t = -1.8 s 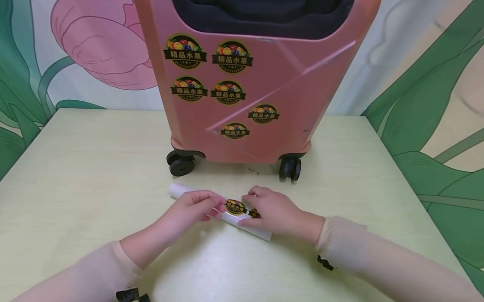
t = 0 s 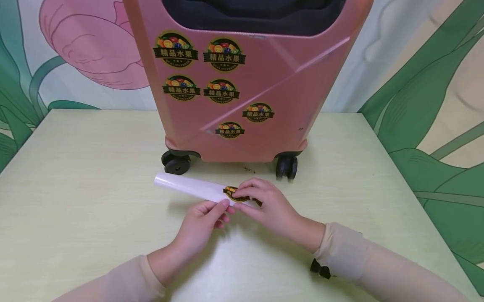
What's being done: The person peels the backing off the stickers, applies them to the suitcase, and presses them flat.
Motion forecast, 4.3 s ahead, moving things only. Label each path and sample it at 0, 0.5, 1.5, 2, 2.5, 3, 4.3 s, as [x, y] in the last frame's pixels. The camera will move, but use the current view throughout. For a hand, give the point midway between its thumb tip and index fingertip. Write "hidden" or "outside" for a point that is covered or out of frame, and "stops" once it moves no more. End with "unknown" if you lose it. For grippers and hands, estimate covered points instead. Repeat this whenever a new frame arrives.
white sticker backing sheet: [210, 191] [210, 194] [218, 197] [216, 197] [218, 203] stops
round black and gold fruit sticker: [236, 194] [235, 194] [240, 187] [242, 183] [238, 198] [245, 198] [288, 126]
left hand: [232, 202] [232, 203] [232, 208] [233, 209] [234, 199] [235, 198] [247, 171]
right hand: [235, 199] [236, 198] [244, 184] [248, 179] [244, 196] [246, 202] [295, 138]

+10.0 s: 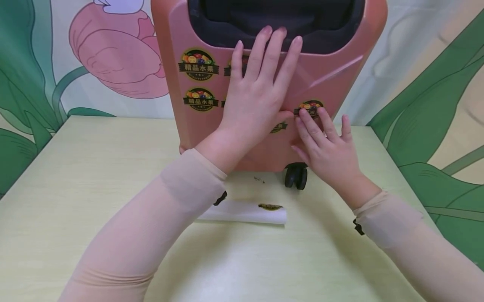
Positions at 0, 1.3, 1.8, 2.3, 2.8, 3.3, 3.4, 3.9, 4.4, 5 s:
right hand: [289, 133] [292, 137] [296, 138] [295, 135] [296, 133] [298, 132] [298, 133] [301, 129] [284, 131] [292, 126]

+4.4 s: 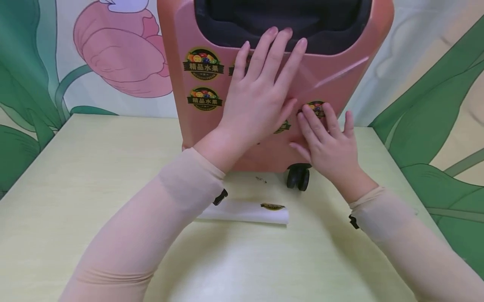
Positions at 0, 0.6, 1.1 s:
right hand: [287, 131] [295, 126] [306, 141]

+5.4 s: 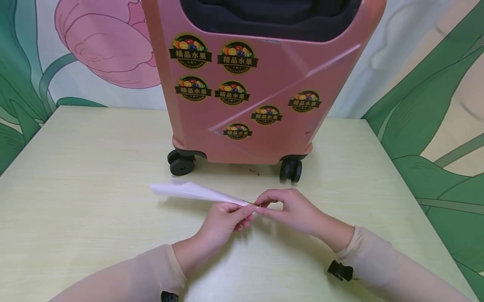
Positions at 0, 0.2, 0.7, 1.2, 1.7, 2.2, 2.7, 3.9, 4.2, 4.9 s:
round black and gold fruit sticker: [256, 204] [253, 204] [255, 198] [262, 183] [254, 189] [257, 178] [261, 173] [276, 136] stops
left hand: [254, 206] [254, 208] [253, 208] [249, 205] [252, 193] [250, 185] [252, 180] [254, 162] [255, 157] [261, 127]
right hand: [254, 205] [254, 205] [260, 193] [269, 179] [260, 188] [261, 183] [271, 175] [288, 144] stops

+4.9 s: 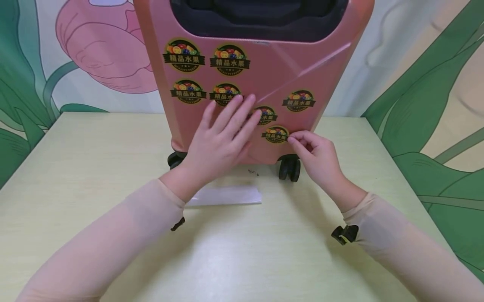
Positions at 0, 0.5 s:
left hand: [256, 128] [267, 66]

